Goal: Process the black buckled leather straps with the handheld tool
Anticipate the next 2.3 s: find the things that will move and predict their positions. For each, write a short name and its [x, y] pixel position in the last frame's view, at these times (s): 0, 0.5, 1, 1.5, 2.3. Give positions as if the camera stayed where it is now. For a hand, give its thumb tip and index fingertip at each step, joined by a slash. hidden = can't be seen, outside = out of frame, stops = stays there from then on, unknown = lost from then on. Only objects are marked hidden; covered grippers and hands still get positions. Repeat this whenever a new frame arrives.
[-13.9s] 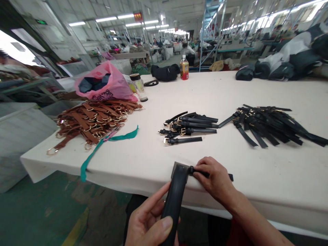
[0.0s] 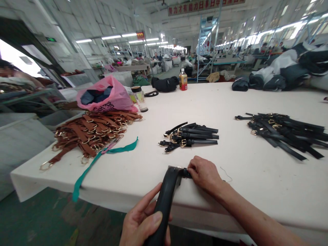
black handheld electric trimmer: [165, 204] [165, 204] [166, 197] [162, 203] [184, 208]
black leather strap with gold buckle: [191, 174] [200, 176] [200, 176] [195, 175] [205, 177]
left hand: [161, 208]/[160, 184] [163, 205]/[159, 182] [169, 183]/[165, 167] [164, 194]/[160, 175] [183, 212]/[179, 184]
right hand: [191, 168]/[190, 171] [197, 178]/[194, 173] [199, 180]/[193, 174] [192, 178]/[192, 181] [205, 183]/[200, 179]

